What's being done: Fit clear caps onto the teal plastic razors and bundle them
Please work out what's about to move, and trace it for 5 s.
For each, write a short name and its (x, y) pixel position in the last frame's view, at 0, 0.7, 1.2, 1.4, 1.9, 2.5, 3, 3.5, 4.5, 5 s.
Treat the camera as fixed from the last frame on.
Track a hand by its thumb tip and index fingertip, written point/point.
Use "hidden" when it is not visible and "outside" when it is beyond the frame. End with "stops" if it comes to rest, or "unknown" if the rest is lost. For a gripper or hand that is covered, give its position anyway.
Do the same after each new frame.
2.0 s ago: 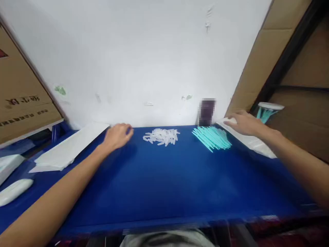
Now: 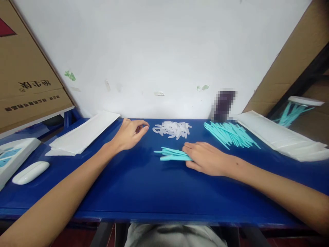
bunch of teal plastic razors: (177, 155) (177, 164) (175, 167) (175, 165) (176, 165) (175, 166) (177, 170) (176, 170) (179, 171) (179, 171)
left hand: (148, 126)/(149, 129) (173, 172)/(178, 152) (173, 173)/(178, 153) (172, 169)/(178, 151) (171, 167)/(176, 148) (170, 164)/(174, 148) (163, 153)/(167, 138) (168, 162)/(169, 141) (163, 147)/(165, 139) (165, 151)/(166, 150)
right hand: (187, 159)/(188, 158) (190, 169)/(178, 154) (186, 181)/(183, 173) (182, 181)/(189, 180) (183, 170)/(184, 171) (182, 174)/(185, 174) (184, 167)/(182, 168) (179, 169)/(175, 166) (181, 161)/(180, 164) (183, 158)/(178, 158)

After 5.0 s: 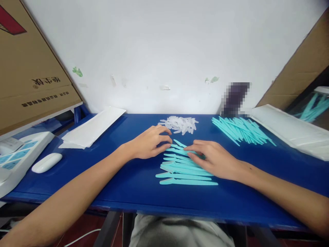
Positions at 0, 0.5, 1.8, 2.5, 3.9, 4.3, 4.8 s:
left hand: (170, 146)/(171, 145) (171, 154)/(180, 153) (170, 142)/(166, 145) (169, 143)/(168, 144) (168, 142)/(167, 141) (162, 134)/(164, 132) (160, 134)/(165, 129)
right hand: (189, 154)/(184, 154) (190, 148)/(184, 146) (187, 175)/(189, 168) (186, 167)/(190, 165) (188, 156)/(189, 156) (187, 160)/(189, 155) (190, 154)/(187, 155)

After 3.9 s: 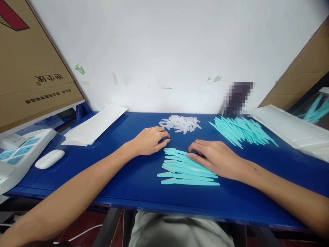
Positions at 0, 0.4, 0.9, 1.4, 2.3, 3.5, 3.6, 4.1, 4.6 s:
teal plastic razor: hidden (186, 153) (187, 152) (196, 144) (196, 127) (191, 139) stops
clear razor cap: hidden hidden hidden hidden (164, 129) (172, 140) stops
left hand: (169, 140)/(168, 140) (163, 132)/(166, 131) (161, 132)/(166, 128) (159, 129)/(167, 124) (166, 131)/(165, 129) (172, 143)/(172, 143) stops
right hand: (189, 154)/(191, 155) (188, 158)/(190, 154) (191, 153)/(189, 154) (206, 147)/(211, 152) (203, 134)/(204, 139) (200, 142)/(192, 141) (199, 142)/(192, 143) (201, 141)/(191, 140) (200, 142)/(190, 138)

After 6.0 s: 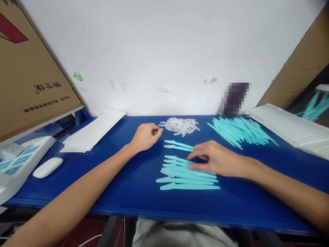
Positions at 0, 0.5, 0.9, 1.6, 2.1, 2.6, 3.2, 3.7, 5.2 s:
teal plastic razor: (186, 161) (188, 157) (189, 154) (189, 141) (189, 142) (189, 144) (189, 146) (188, 151) (184, 154)
clear razor cap: hidden hidden hidden (158, 137) (155, 137) (155, 140) (155, 144) (164, 152) (171, 154)
left hand: (163, 130)/(160, 136) (160, 130)/(162, 126) (161, 134)/(164, 128) (156, 136)/(161, 135) (155, 133)/(147, 141) (153, 138)/(162, 138) (151, 145)/(160, 145) (164, 155)/(162, 152) (174, 156)/(172, 156)

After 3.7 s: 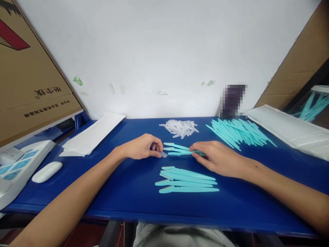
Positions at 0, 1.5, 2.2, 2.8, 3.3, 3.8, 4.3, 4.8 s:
teal plastic razor: hidden hidden (184, 171) (184, 158) (208, 118) (200, 126) (189, 144) (188, 146)
clear razor cap: (163, 154) (171, 156) (168, 156) stops
left hand: (163, 157)/(161, 154) (173, 158)/(171, 158) (165, 138)/(162, 143) (162, 134)/(161, 136) (184, 149)/(188, 139) (163, 139)/(163, 141) (163, 136)/(160, 134) (155, 137)/(154, 136)
right hand: (194, 154)/(190, 155) (187, 157)/(187, 159) (193, 173)/(189, 177) (193, 157)/(193, 158) (208, 124)/(207, 117) (203, 131)/(200, 129) (192, 148)/(186, 144) (192, 150)/(187, 147)

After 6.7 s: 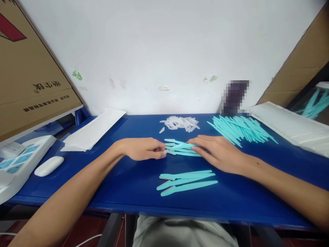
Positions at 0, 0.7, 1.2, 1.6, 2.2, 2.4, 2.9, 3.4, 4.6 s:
teal plastic razor: (185, 174) (185, 174) (185, 174) (185, 174) (185, 174) (185, 174) (185, 174) (185, 174) (190, 165)
clear razor cap: (167, 151) (166, 144) (170, 150) (172, 146) (177, 138) (178, 138) (169, 140) stops
left hand: (167, 157)/(155, 157) (168, 147)/(158, 153) (172, 154)/(161, 159) (176, 150)/(171, 154) (180, 143)/(181, 138) (178, 141)/(185, 135) (165, 125)/(169, 128) (162, 132)/(164, 129) (161, 132)/(162, 133)
right hand: (194, 148)/(187, 145) (196, 146)/(188, 142) (193, 151)/(184, 145) (194, 148)/(187, 141) (195, 144)/(188, 136) (195, 144)/(187, 137) (189, 145)/(192, 148) (188, 161)/(187, 157) (200, 170)/(204, 171)

